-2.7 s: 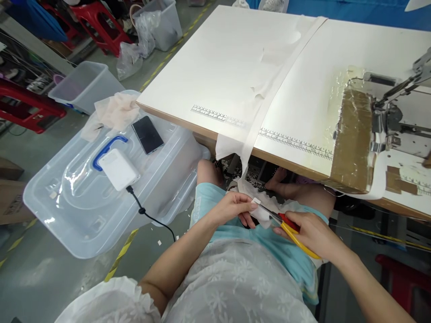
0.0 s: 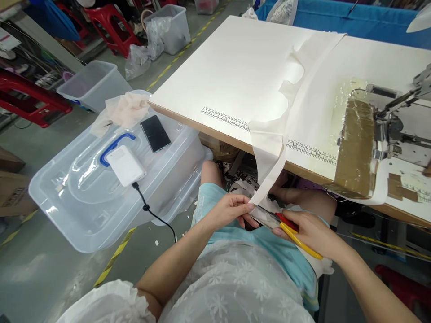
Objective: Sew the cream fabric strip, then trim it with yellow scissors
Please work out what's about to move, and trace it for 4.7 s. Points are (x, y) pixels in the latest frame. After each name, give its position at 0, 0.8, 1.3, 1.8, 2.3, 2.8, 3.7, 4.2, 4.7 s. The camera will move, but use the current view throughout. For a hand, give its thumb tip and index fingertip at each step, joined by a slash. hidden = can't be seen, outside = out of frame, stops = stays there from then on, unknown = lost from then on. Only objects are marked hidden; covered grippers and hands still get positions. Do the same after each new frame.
yellow and red scissors: (286, 226) (283, 223) (320, 242) (301, 236) (290, 228) (286, 227) (304, 225) hidden hidden
cream fabric strip: (303, 240) (302, 240) (288, 219) (288, 219) (288, 219) (288, 219) (288, 219) (288, 219) hidden
cream fabric strip: (291, 108) (293, 107) (288, 102) (284, 105) (280, 108) (279, 108) (285, 100) (263, 166) (304, 230)
cream fabric strip: hidden hidden hidden hidden hidden hidden hidden (307, 63) (301, 105)
left hand: (259, 204)/(254, 211) (254, 201)/(251, 202) (235, 175)/(236, 179) (264, 209)/(257, 215) (264, 203)/(259, 211) (263, 202)/(257, 211) (284, 182)/(278, 179) (271, 115)/(270, 120) (260, 199)/(254, 204)
right hand: (272, 227)/(289, 230) (271, 226)/(292, 231) (299, 237)/(308, 246) (282, 233)/(295, 241) (274, 234)/(292, 236) (271, 230)/(289, 235) (282, 217)/(287, 223) unknown

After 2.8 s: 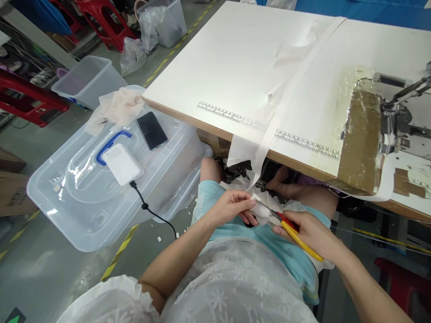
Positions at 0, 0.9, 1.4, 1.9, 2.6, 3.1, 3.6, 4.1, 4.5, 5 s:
yellow and red scissors: (287, 224) (305, 222) hidden hidden (289, 224) (287, 223) (286, 221) (306, 238) (311, 238) (296, 230)
cream fabric strip: (279, 100) (286, 92) (263, 162) (305, 229) (300, 231) (302, 233) (302, 234) (292, 219) stops
cream fabric strip: hidden hidden (310, 51) (303, 97) (310, 104) (311, 104) (311, 105) (312, 104) (273, 101) (275, 97)
left hand: (263, 200)/(257, 209) (284, 179)/(279, 176) (272, 109)/(270, 113) (259, 197)/(254, 202) (263, 200)/(256, 208) (262, 199)/(257, 208) (263, 200)/(254, 210) (258, 170)/(258, 173) (254, 203)/(257, 203) (269, 205)/(261, 213)
right hand: (271, 228)/(290, 233) (282, 215)/(288, 220) unknown

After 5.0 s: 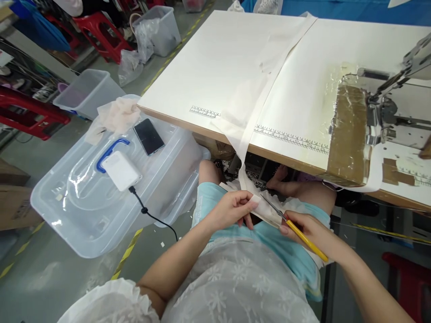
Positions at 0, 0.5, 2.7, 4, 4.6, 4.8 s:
yellow and red scissors: (292, 225) (286, 223) (354, 257) (279, 217) (286, 230) (308, 234)
cream fabric strip: (259, 97) (257, 99) (293, 225) (290, 230) (279, 215) (279, 215)
left hand: (262, 202)/(256, 210) (259, 198)/(254, 208) (253, 204)/(248, 207) (252, 199)/(250, 208) (261, 169)/(259, 161) (232, 168)/(233, 170)
right hand: (275, 228)/(292, 232) (271, 229)/(291, 229) (338, 248)/(335, 254) (264, 219)/(286, 221) (272, 230)/(288, 235) (291, 233)/(302, 241)

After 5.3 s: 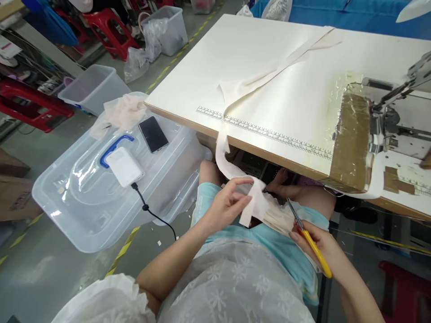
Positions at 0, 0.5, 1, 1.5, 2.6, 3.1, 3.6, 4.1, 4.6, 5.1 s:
yellow and red scissors: (306, 235) (303, 231) (291, 222) (285, 221) (290, 218) (321, 240) (334, 253) (348, 267) (293, 221) (287, 218)
cream fabric strip: (226, 112) (239, 105) (242, 103) (243, 103) (243, 101) (250, 131) (293, 201) (296, 229) (299, 236) (298, 236)
cream fabric strip: hidden hidden hidden hidden hidden hidden (309, 71) (309, 99) (310, 105) (309, 106)
left hand: (250, 196)/(251, 185) (258, 197)/(254, 201) (264, 201)/(259, 207) (261, 197)/(254, 206) (268, 202)/(264, 205) (267, 88)/(276, 78) (281, 94)/(283, 102) (260, 206)/(261, 203) (262, 199)/(256, 204) (261, 196)/(255, 204)
right hand: (288, 232)/(297, 239) (286, 228)/(297, 237) (276, 224)/(286, 231) (269, 226)/(287, 230) (267, 218)/(277, 219) (297, 229)/(298, 228) unknown

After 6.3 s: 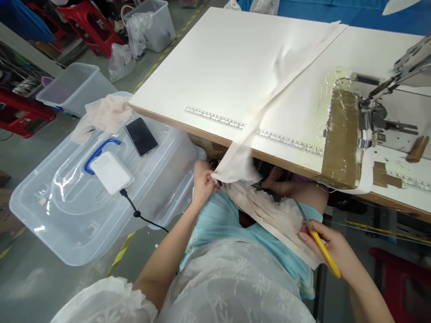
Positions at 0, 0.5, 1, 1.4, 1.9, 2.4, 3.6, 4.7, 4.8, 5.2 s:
yellow and red scissors: (315, 236) (305, 237) (285, 230) (277, 231) (278, 246) (271, 250) hidden hidden (340, 272) (282, 232)
cream fabric strip: (269, 100) (244, 100) (244, 103) (237, 105) (231, 115) (227, 115) hidden (295, 253) (293, 253) (286, 238)
left hand: (218, 177)/(218, 176) (255, 213)/(262, 208) (255, 209)/(248, 217) (247, 212)/(243, 221) (244, 230)/(240, 232) (245, 240)/(240, 238) unknown
right hand: (294, 233)/(307, 241) (285, 234)/(297, 242) (268, 232)/(282, 237) (262, 238)/(284, 239) (259, 249)/(284, 254) (254, 251)/(277, 254) unknown

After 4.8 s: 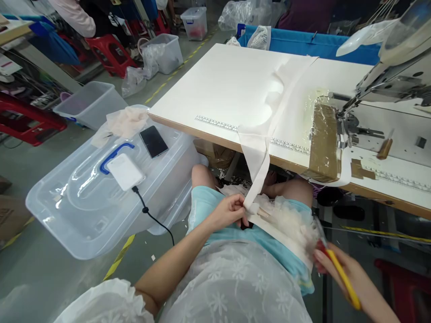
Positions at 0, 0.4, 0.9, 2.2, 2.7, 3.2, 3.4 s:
yellow and red scissors: (333, 257) (280, 223) (276, 219) (294, 231) (287, 216) (297, 207) (291, 206)
cream fabric strip: (286, 226) (279, 210) (278, 203) (274, 202) stops
cream fabric strip: (276, 115) (277, 117) (278, 116) (282, 108) (249, 110) (253, 103) (255, 105)
left hand: (253, 208)/(247, 207) (250, 199)/(247, 207) (251, 196)/(248, 205) (259, 177)/(259, 183) (235, 186)/(234, 190) (263, 174)/(255, 184) (265, 181)/(259, 191)
right hand: (305, 247)/(308, 254) (267, 230)/(281, 230) (264, 222)/(278, 224) (278, 231)/(287, 236) (275, 214)/(278, 223) (282, 210)/(286, 217) (277, 209)/(288, 215)

